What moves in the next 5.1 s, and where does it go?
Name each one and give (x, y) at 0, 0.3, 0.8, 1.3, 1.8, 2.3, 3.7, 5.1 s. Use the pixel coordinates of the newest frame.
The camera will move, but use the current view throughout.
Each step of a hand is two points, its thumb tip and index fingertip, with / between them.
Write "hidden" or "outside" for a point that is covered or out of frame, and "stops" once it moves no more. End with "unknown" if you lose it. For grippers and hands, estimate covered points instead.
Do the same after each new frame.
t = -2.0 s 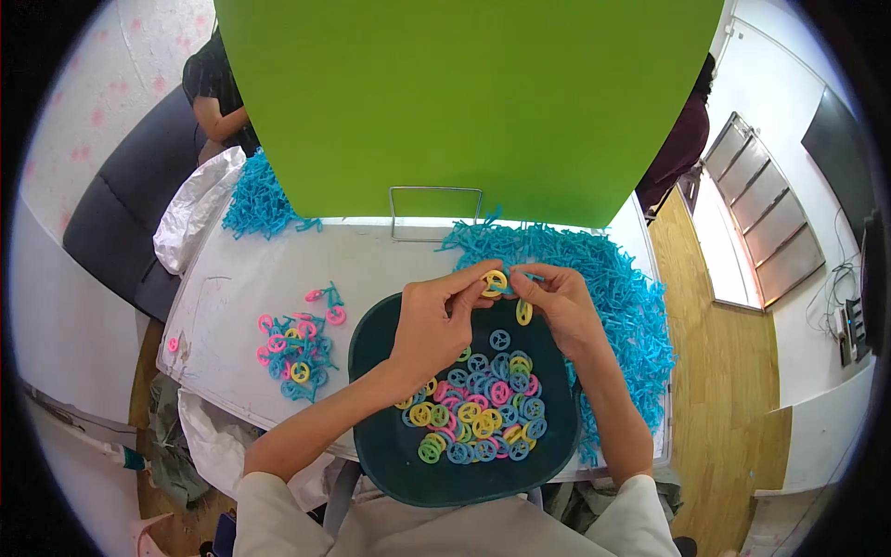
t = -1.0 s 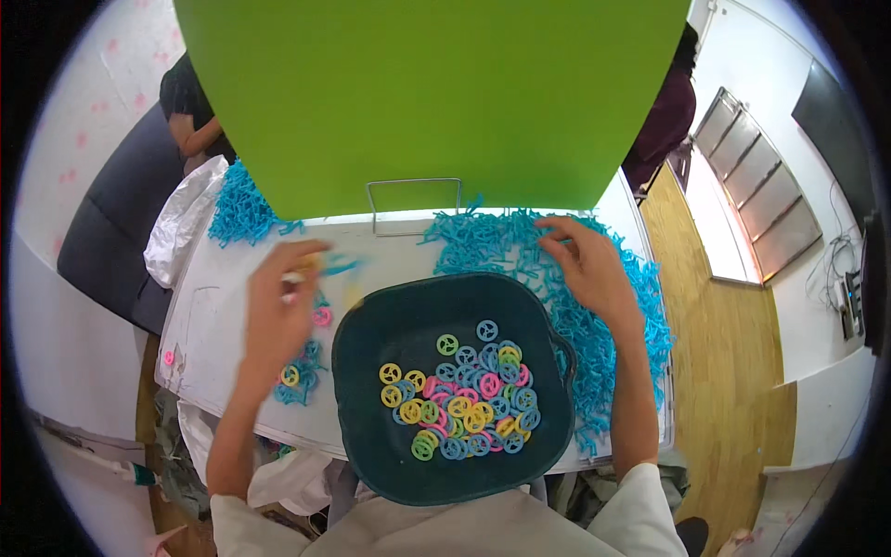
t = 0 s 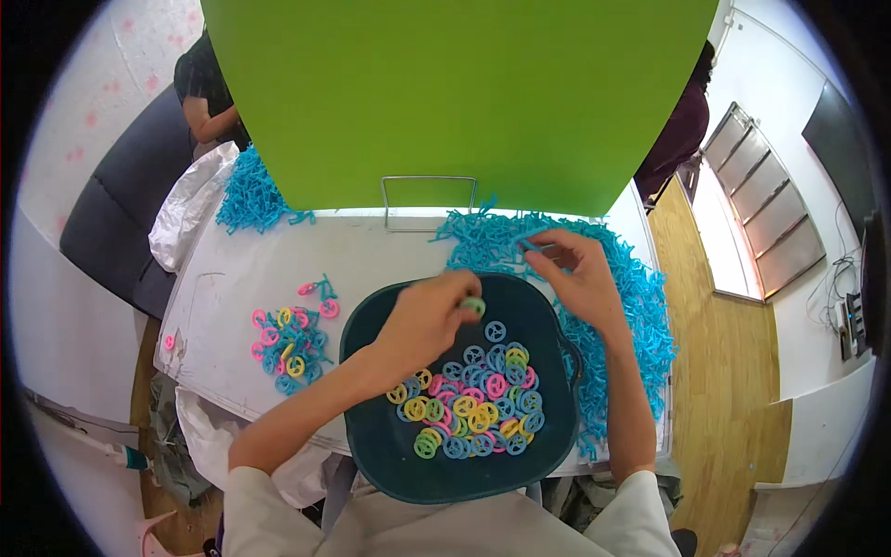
green plastic wheel: (473, 305) (463, 268) (460, 264) (455, 262) (462, 273) (463, 278) (458, 264) hidden
blue plastic bike frame: (533, 248) (503, 276) (488, 288) (494, 272) (496, 270) (495, 278) (475, 283) (502, 274)
green plastic wheel: (515, 358) (515, 358) (515, 358) (515, 358) (515, 358) (515, 358) (515, 358) (464, 274)
left hand: (470, 323)/(474, 300) (469, 266)/(465, 254) (462, 260)/(472, 271) (454, 258)/(471, 263) (465, 270)/(472, 268) (464, 275)/(471, 272) (448, 258)/(460, 250) (458, 265)/(467, 258)
right hand: (529, 256)/(529, 246) (496, 283)/(495, 274) (482, 306)/(482, 278) (491, 279)/(493, 265) (492, 279)/(489, 262) (490, 291)/(488, 271) (500, 290)/(484, 246) (502, 279)/(501, 264)

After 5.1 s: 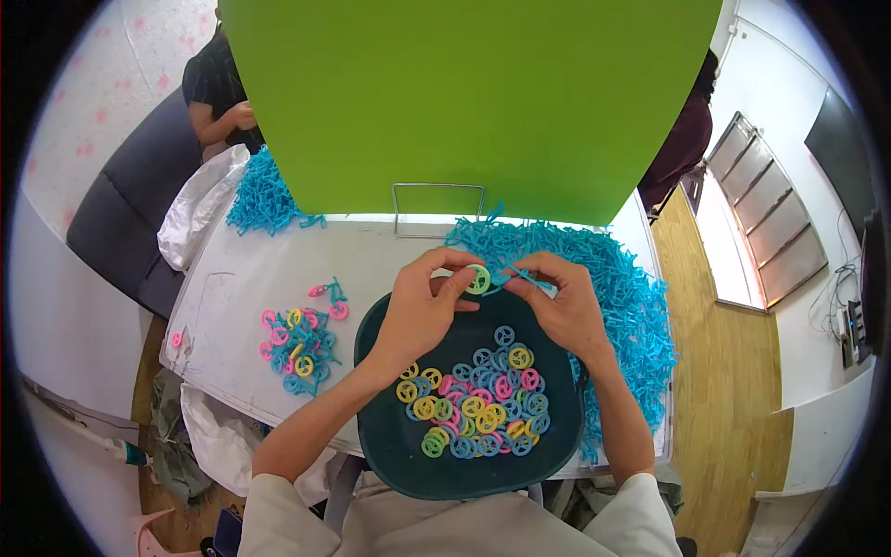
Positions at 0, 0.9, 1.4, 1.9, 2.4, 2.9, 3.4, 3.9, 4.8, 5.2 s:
green plastic wheel: hidden (517, 309) (514, 307) (454, 305) (397, 303) (347, 300) (340, 315) (334, 332) stops
blue plastic bike frame: (512, 280) (511, 277) (509, 275) (510, 272) (500, 284) (333, 285) (325, 303) (317, 322) stops
green plastic wheel: (476, 278) (489, 282) (487, 282) (486, 279) (469, 288) (309, 288) (301, 326) stops
light blue plastic wheel: (504, 336) (504, 336) (504, 336) (504, 336) (504, 336) (504, 336) (504, 336) (498, 311) (484, 257) (487, 263)
blue plastic bike frame: hidden hidden hidden hidden hidden hidden hidden (561, 256) (511, 273) (518, 273)
left hand: (470, 269)/(479, 263) (468, 280)/(488, 268) (474, 280)/(490, 267) (474, 277)/(482, 257) (470, 299)/(477, 273) (313, 299)/(315, 278) (413, 329)/(424, 303) (482, 352)/(502, 337) (480, 253)/(482, 255) (484, 257)/(483, 256)
right hand: (512, 284)/(511, 270) (512, 278)/(503, 282) (506, 281)/(497, 288) (509, 278)/(508, 277) (501, 295)/(500, 279) (577, 276)/(579, 258) (568, 292)/(568, 284) (561, 242)/(558, 241) (530, 273)/(518, 245) (521, 280)/(521, 270)

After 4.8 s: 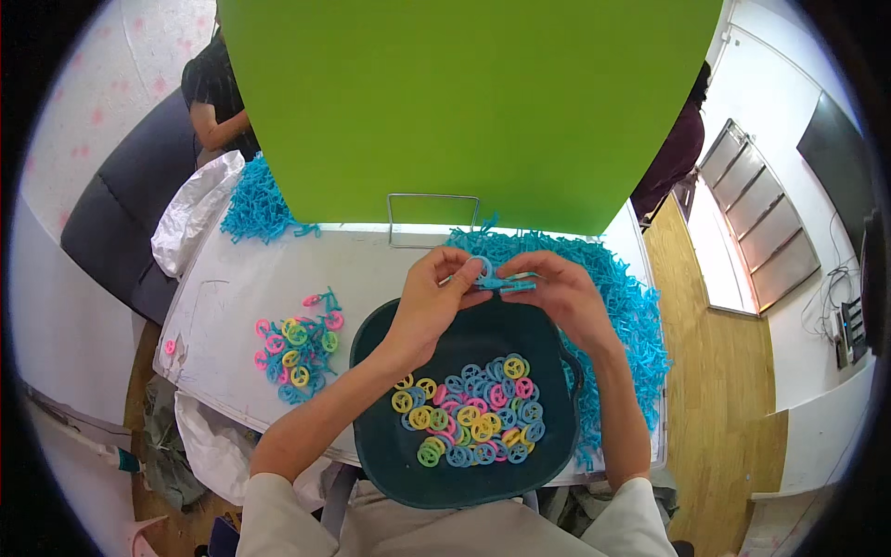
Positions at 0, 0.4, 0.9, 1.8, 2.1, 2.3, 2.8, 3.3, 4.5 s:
light blue plastic wheel: (480, 267) (483, 274) (485, 282) (502, 277) stops
blue plastic bike frame: (507, 284) (514, 284) (513, 289) (521, 274) stops
left hand: (476, 263)/(478, 265) (480, 267)/(479, 267) (482, 274)/(477, 274) (485, 279)/(494, 266) (483, 280)/(490, 270) (483, 278)/(488, 268) (486, 278)/(490, 274) (485, 277)/(494, 257) (492, 276)/(500, 266)
right hand: (526, 284)/(514, 256) (517, 290)/(516, 280) (510, 295)/(508, 290) (521, 274)/(513, 276) (521, 276)/(507, 285) (519, 272)/(505, 283) (522, 273)/(525, 274) (521, 276)/(521, 270) (519, 270)/(511, 258)

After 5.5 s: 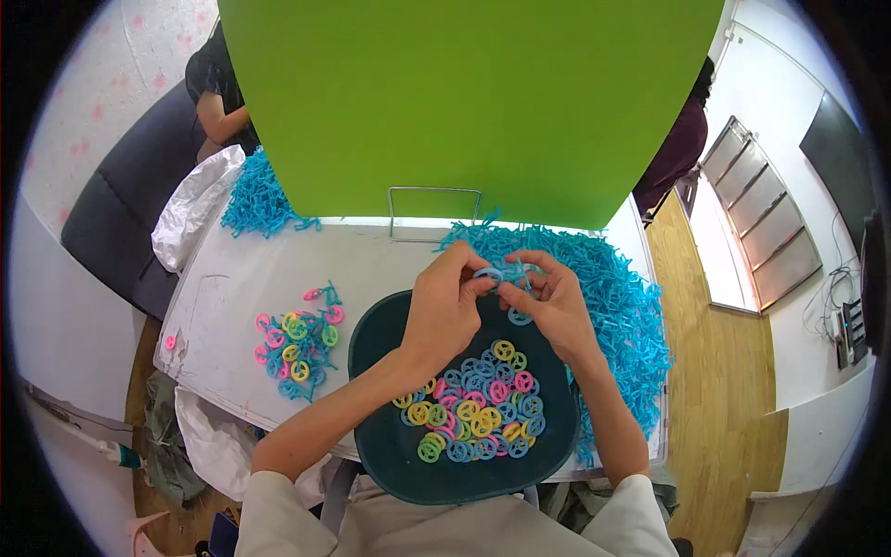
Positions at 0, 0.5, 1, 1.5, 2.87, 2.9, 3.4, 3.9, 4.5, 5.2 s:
yellow plastic wheel: (503, 350) (503, 350) (503, 350) (503, 350) (503, 350) (503, 350) (493, 270) (463, 258) (479, 273) (477, 276)
blue plastic bike frame: hidden hidden hidden hidden hidden hidden (541, 257) (531, 284) (510, 274) (509, 276)
left hand: (486, 278)/(478, 273) (484, 270)/(486, 257) (479, 263)/(489, 249) (486, 267)/(492, 253) (459, 350)/(469, 334) (477, 360)/(487, 343) (496, 279)/(500, 273) (472, 258)/(476, 257) (484, 270)/(493, 261) (480, 269)/(480, 272)
right hand: (500, 289)/(505, 264) (503, 281)/(506, 256) (506, 280)/(505, 267) (508, 273)/(507, 272) (567, 293)/(569, 271) (568, 292)/(570, 269) (552, 264)/(542, 249) (516, 284)/(512, 268) (502, 283)/(509, 270) (497, 288)/(505, 271)

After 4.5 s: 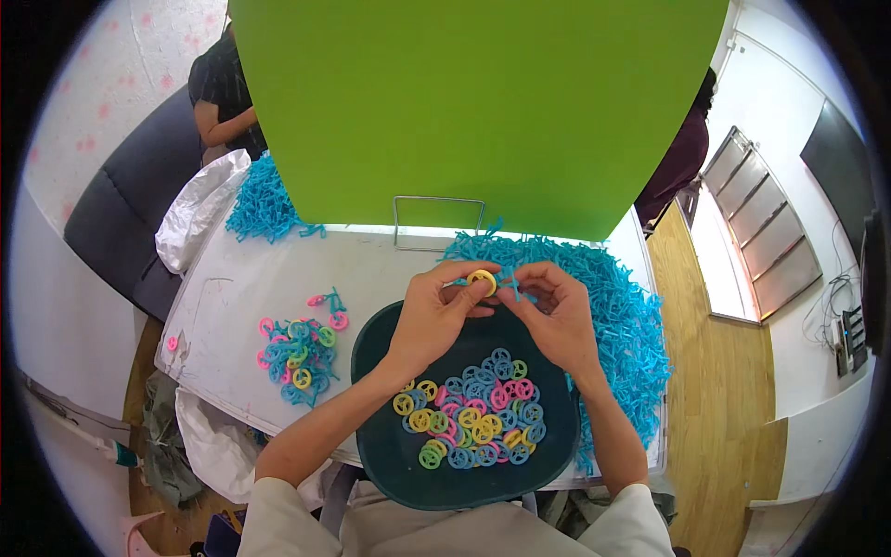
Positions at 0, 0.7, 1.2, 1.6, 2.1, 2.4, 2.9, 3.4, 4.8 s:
yellow plastic wheel: (482, 283) (480, 286) (481, 294) (482, 282) (481, 281) (484, 286) (486, 286) (484, 301) hidden
blue plastic bike frame: (512, 284) (512, 287) (511, 288) (501, 301) (498, 306) (500, 305) (500, 305) (479, 312) (502, 303)
yellow plastic wheel: (426, 390) (426, 390) (426, 390) (426, 390) (426, 390) (426, 390) (426, 390) (426, 390) (473, 295)
left hand: (486, 280)/(495, 271) (483, 279)/(483, 281) (486, 291)/(479, 294) (477, 276)/(482, 271) (475, 273)/(482, 265) (479, 277)/(487, 270) (481, 279)/(485, 273) (449, 314)/(457, 311) (467, 290)/(473, 289)
right hand: (504, 293)/(511, 280) (499, 297)/(507, 281) (498, 299)/(502, 279) (499, 295)/(503, 279) (499, 293)/(500, 286) (498, 294)/(499, 290) (503, 294)/(504, 288) (496, 309)/(492, 293) (500, 310)/(507, 302)

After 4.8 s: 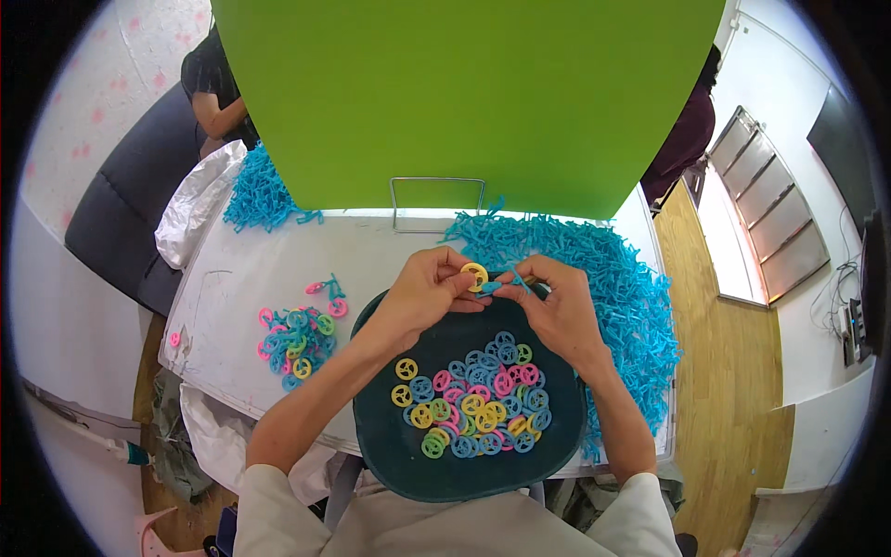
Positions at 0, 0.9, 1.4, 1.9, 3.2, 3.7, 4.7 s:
yellow plastic wheel: hidden (525, 286) (523, 297) hidden (316, 329) stops
blue plastic bike frame: (504, 285) (517, 267) (516, 268) (517, 265) (297, 322) stops
yellow plastic wheel: (473, 277) (491, 268) (494, 272) (493, 265) (280, 331) stops
light blue plastic wheel: (505, 341) (505, 341) (505, 341) (505, 341) (505, 341) (503, 312) (476, 270)
left hand: (468, 272)/(474, 271) (476, 271)/(500, 248) (465, 287)/(500, 248) (467, 274)/(491, 248) (441, 337)/(448, 315) (499, 312)/(512, 301) (473, 263)/(483, 266)
right hand: (503, 292)/(510, 284) (517, 270)/(519, 270) (516, 266)/(510, 277) (518, 264)/(520, 265) (569, 294)/(567, 283) (593, 282)/(590, 256) (512, 305)/(500, 271)

